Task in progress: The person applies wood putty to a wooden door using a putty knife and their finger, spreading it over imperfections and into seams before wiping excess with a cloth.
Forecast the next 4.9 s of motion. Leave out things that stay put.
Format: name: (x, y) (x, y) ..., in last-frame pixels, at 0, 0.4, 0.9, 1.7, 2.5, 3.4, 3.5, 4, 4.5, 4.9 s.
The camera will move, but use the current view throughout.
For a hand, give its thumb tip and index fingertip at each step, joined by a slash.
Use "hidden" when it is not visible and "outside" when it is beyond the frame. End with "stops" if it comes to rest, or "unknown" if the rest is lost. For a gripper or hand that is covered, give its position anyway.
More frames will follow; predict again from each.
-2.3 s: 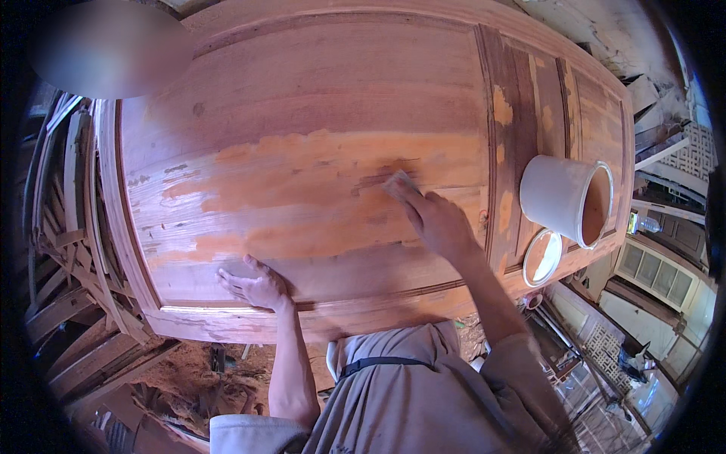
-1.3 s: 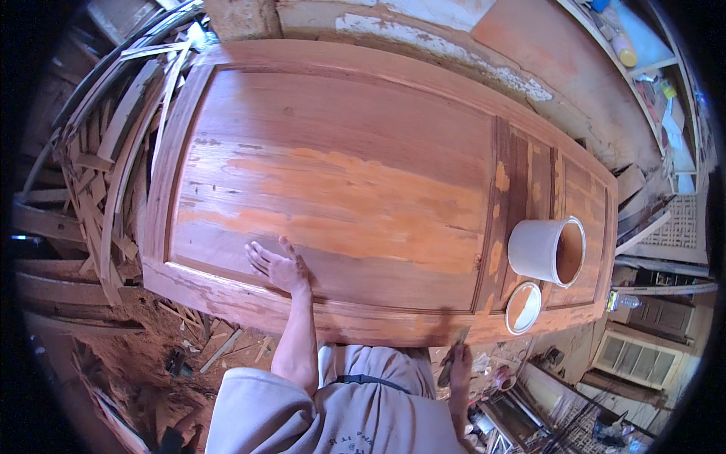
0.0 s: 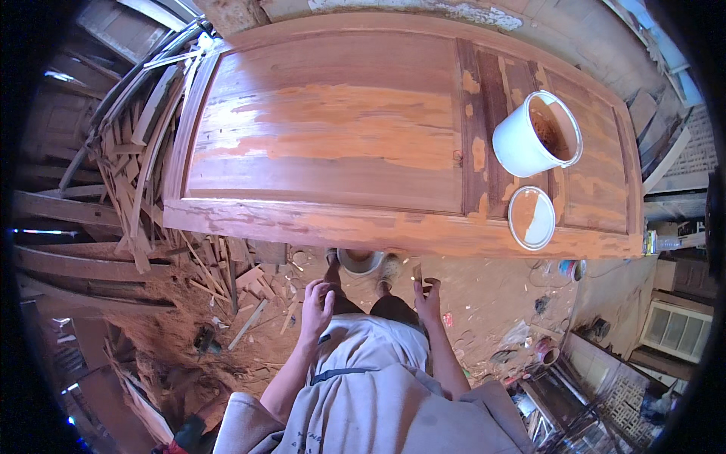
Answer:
putty knife with dark handle: (419, 284) (443, 263) (390, 250) (558, 171) (537, 124) (552, 132) (551, 124) (558, 133) (567, 156) (558, 153)
left hand: (332, 293)/(327, 286) (312, 317)/(308, 316) (309, 319)/(306, 317) (246, 268)/(251, 270) (311, 283)/(313, 284) (332, 285)/(331, 287) (334, 287)/(335, 290) (343, 283)/(344, 283) (345, 291)/(345, 293) (333, 295)/(334, 296)
right hand: (420, 282)/(426, 282) (443, 260)/(447, 267) (388, 245)/(398, 248) (559, 183)/(568, 167) (543, 133)/(538, 130) (558, 138)/(551, 136) (555, 132)/(550, 130) (565, 142)/(561, 142) (565, 169)/(572, 167) (555, 177)/(565, 164)

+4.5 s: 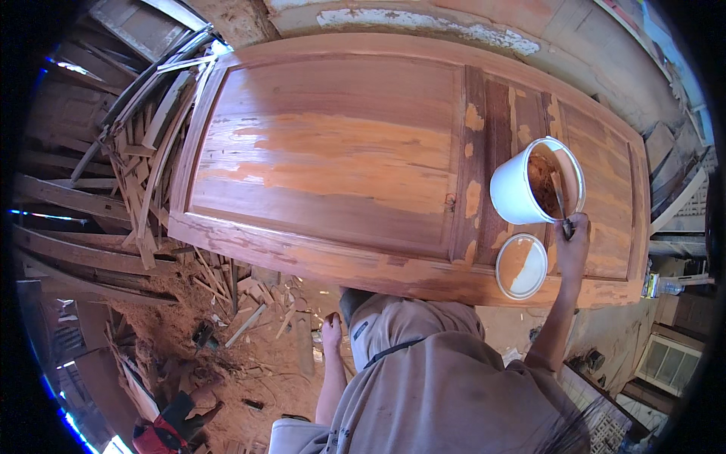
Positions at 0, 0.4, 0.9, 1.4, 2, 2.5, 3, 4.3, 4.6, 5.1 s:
putty knife with dark handle: (563, 208) (552, 205) (548, 176) (538, 163) (556, 189) (555, 201) (553, 209) (292, 307) stops
left hand: (333, 315)/(333, 316) (321, 317)/(323, 317) (312, 310)/(312, 311) (327, 322)/(329, 322) (321, 317)/(323, 318) (318, 305)/(319, 306) (317, 318)/(318, 319) (161, 218)/(159, 218) (172, 209)/(170, 211) (173, 208)/(170, 211)
right hand: (558, 222)/(566, 221) (546, 231)/(559, 218) (553, 188)/(550, 175) (544, 176)/(539, 166) (566, 199)/(562, 205) (552, 221)/(561, 217) (558, 224)/(555, 207) (292, 302)/(302, 293) (291, 301)/(305, 290) (291, 298)/(307, 288)

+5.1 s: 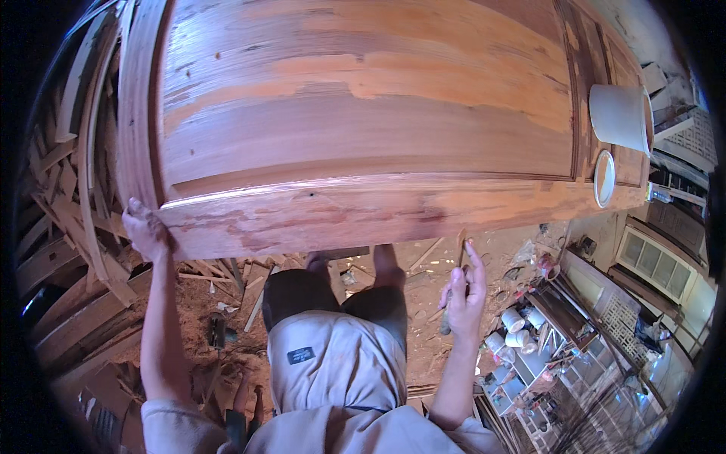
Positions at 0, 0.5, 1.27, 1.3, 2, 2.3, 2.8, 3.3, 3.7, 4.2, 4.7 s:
putty knife with dark handle: (457, 272) (447, 250) (418, 238) (416, 235) (385, 253) (381, 233) (486, 227) (439, 239) (447, 206) (434, 277) (380, 240)
right hand: (453, 269)/(463, 245) (440, 259)/(454, 230) (412, 246)/(423, 220) (409, 241)/(421, 215) (376, 258)/(389, 232) (378, 246)/(377, 226) (479, 232)/(475, 214) (440, 244)/(446, 221) (446, 220)/(440, 199) (426, 264)/(432, 243) (373, 249)/(388, 222)

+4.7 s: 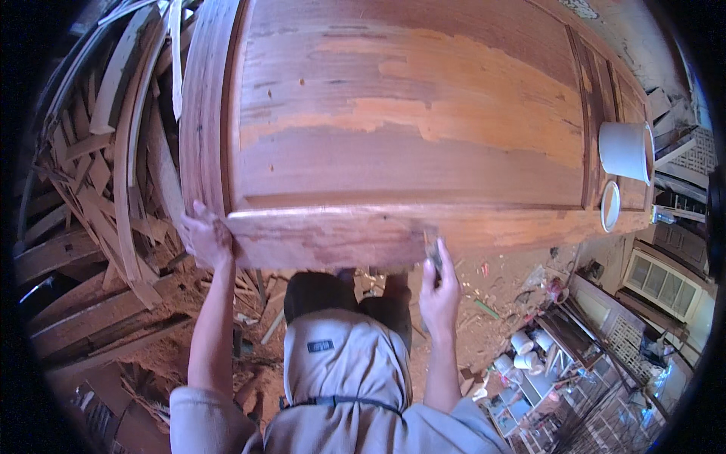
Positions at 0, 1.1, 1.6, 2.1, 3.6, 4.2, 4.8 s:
putty knife with dark handle: (434, 258) (400, 252) (376, 265) (453, 248) (376, 265) (352, 269) (423, 253)
right hand: (429, 265)/(441, 243) (391, 256)/(406, 233) (373, 272)/(382, 246) (451, 257)/(450, 238) (370, 266)/(381, 244) (344, 272)/(352, 249) (421, 263)/(419, 245)

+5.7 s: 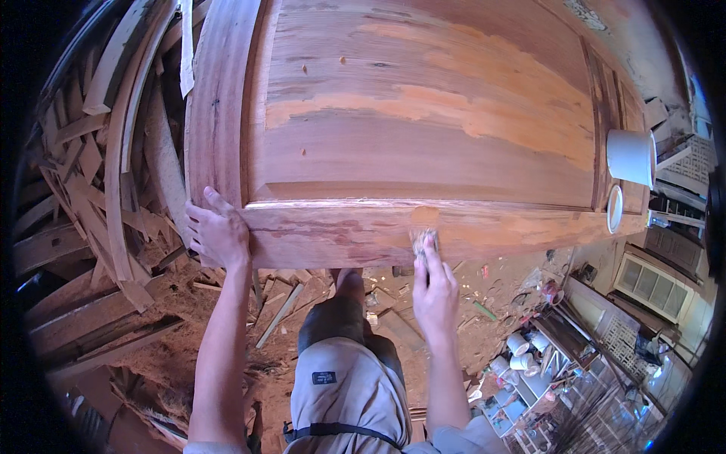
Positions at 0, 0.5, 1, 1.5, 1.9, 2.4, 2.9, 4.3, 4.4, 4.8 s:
putty knife with dark handle: (427, 252) (460, 226) (431, 235) (433, 227) (449, 241) (424, 229) (440, 241) (429, 239) (429, 237) (461, 294)
right hand: (425, 261)/(435, 240) (459, 238)/(455, 219) (421, 243)/(435, 216) (433, 237)/(431, 217) (441, 248)/(447, 219) (427, 237)/(425, 213) (435, 244)/(446, 215) (420, 243)/(435, 220) (421, 240)/(436, 215) (458, 284)/(447, 275)

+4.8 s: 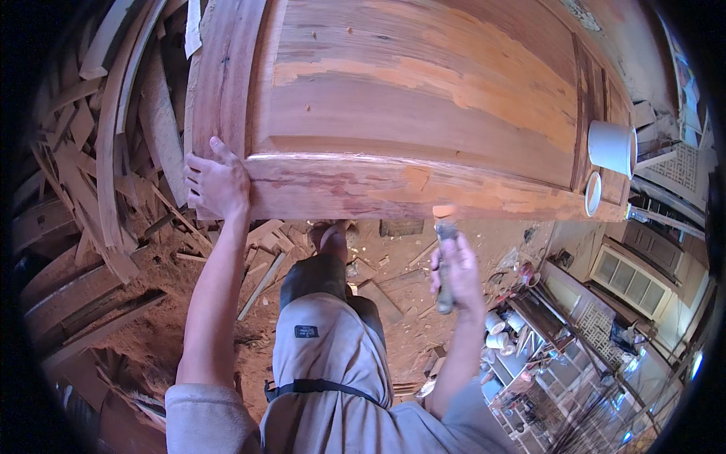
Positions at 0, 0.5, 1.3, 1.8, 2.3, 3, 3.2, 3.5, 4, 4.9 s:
putty knife with dark handle: (446, 250) (446, 199) (400, 254) (387, 251) (384, 253) (373, 228) (370, 239) (367, 231) (371, 243) (340, 230)
right hand: (443, 239)/(433, 232) (450, 196)/(454, 191) (407, 252)/(399, 245) (394, 249)/(391, 228) (384, 251)/(395, 232) (363, 234)/(381, 213) (362, 249)/(376, 227) (367, 248)/(368, 217) (370, 255)/(376, 229) (331, 240)/(343, 212)

